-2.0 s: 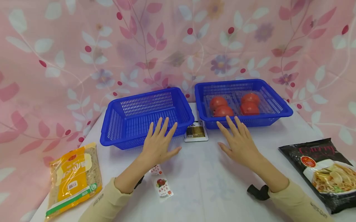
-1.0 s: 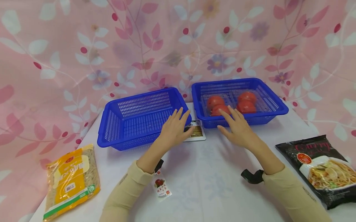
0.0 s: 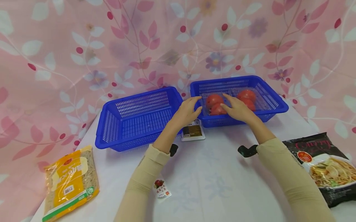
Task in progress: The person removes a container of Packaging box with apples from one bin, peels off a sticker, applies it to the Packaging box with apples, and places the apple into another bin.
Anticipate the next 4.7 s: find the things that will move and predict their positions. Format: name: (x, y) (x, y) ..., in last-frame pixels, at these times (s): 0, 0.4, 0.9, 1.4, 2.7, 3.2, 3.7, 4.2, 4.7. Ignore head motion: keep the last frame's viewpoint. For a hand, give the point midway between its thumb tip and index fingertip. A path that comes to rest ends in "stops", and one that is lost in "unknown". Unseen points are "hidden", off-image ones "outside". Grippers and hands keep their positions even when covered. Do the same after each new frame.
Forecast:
clear plastic box of apples: (216, 104) (216, 104) (218, 104) (218, 104) (217, 103) (216, 102) (217, 102) (217, 100) (218, 98)
left hand: (201, 102) (208, 99) (215, 99) (216, 100) (214, 103) (217, 104) (217, 105) (218, 102) (219, 94)
right hand: (221, 99) (222, 96) (222, 98) (221, 97) (219, 99) (219, 100) (218, 100) (219, 97) (224, 90)

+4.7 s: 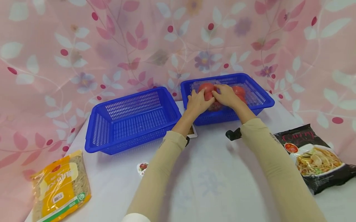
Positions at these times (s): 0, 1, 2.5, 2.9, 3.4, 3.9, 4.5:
clear plastic box of apples: (208, 96) (205, 91) (195, 135) (191, 148) (189, 157) (189, 161) (188, 163)
left hand: (209, 93) (202, 89) (190, 145) (187, 160) (185, 168) (185, 171) (182, 174)
right hand: (213, 88) (210, 82) (206, 136) (200, 153) (198, 161) (199, 163) (201, 162)

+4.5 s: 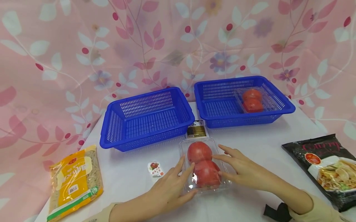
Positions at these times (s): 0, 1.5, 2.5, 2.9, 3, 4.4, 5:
white fruit sticker: (155, 169) (155, 169) (153, 170) (160, 169) (161, 169) (188, 166) (189, 167)
sticker backing strip with fruit label: (157, 178) (157, 178) (158, 186) (163, 184) (164, 183) (178, 172) (180, 169)
left hand: (194, 177) (156, 170) (157, 169) (160, 164) (161, 164) (189, 162) (188, 166)
right hand: (214, 166) (190, 182) (188, 184) (187, 183) (188, 183) (192, 162) (193, 167)

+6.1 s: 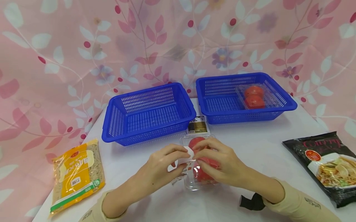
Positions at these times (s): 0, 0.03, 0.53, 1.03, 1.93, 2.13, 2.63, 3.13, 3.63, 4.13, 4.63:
white fruit sticker: (191, 160) (191, 160) (190, 162) (193, 164) (199, 158) (201, 156) (204, 153) (205, 152) (206, 150) (206, 152) (205, 153)
sticker backing strip with fruit label: (180, 165) (180, 165) (176, 167) (176, 169) (163, 168) (153, 166) stops
left hand: (187, 164) (186, 164) (183, 166) (175, 165) (160, 160) (158, 160) (154, 163) (155, 162) (178, 161) (197, 162) (201, 163)
right hand: (195, 162) (195, 162) (194, 161) (195, 159) (200, 152) (202, 151) (205, 149) (207, 148) (209, 147) (207, 148) (205, 148)

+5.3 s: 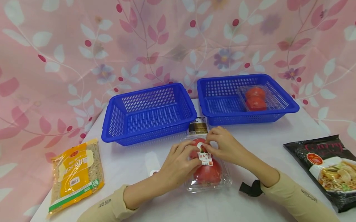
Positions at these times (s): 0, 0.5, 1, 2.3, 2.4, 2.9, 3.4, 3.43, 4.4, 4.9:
clear plastic box of apples: (206, 163) (206, 163) (206, 163) (206, 163) (206, 163) (206, 163) (204, 163) (204, 163) (201, 162) (198, 157)
white fruit sticker: (205, 155) (204, 156) (204, 156) (204, 155) (204, 155) (204, 155) (203, 156) (203, 156) (201, 154) (199, 148)
right hand: (205, 148) (203, 149) (201, 148) (209, 160) (209, 160) (210, 159) (206, 162) (206, 162) (201, 162) (202, 159)

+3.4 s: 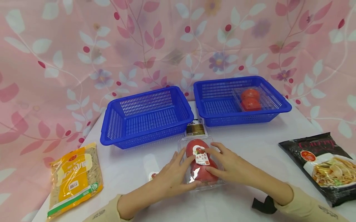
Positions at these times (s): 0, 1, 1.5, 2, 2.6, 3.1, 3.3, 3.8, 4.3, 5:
clear plastic box of apples: (201, 162) (199, 162) (196, 156) (183, 142) (161, 119) (148, 113) (145, 112) (137, 115) (136, 120) (135, 121)
white fruit sticker: (201, 155) (199, 154) (196, 148) (183, 134) (161, 112) (146, 104) (142, 102) (135, 105) (135, 114) (134, 117)
left hand: (197, 169) (197, 168) (194, 165) (181, 154) (158, 129) (143, 117) (138, 115) (131, 115) (132, 124) (132, 128)
right hand: (203, 161) (199, 161) (199, 158) (187, 145) (164, 122) (148, 110) (144, 108) (138, 109) (137, 119) (135, 125)

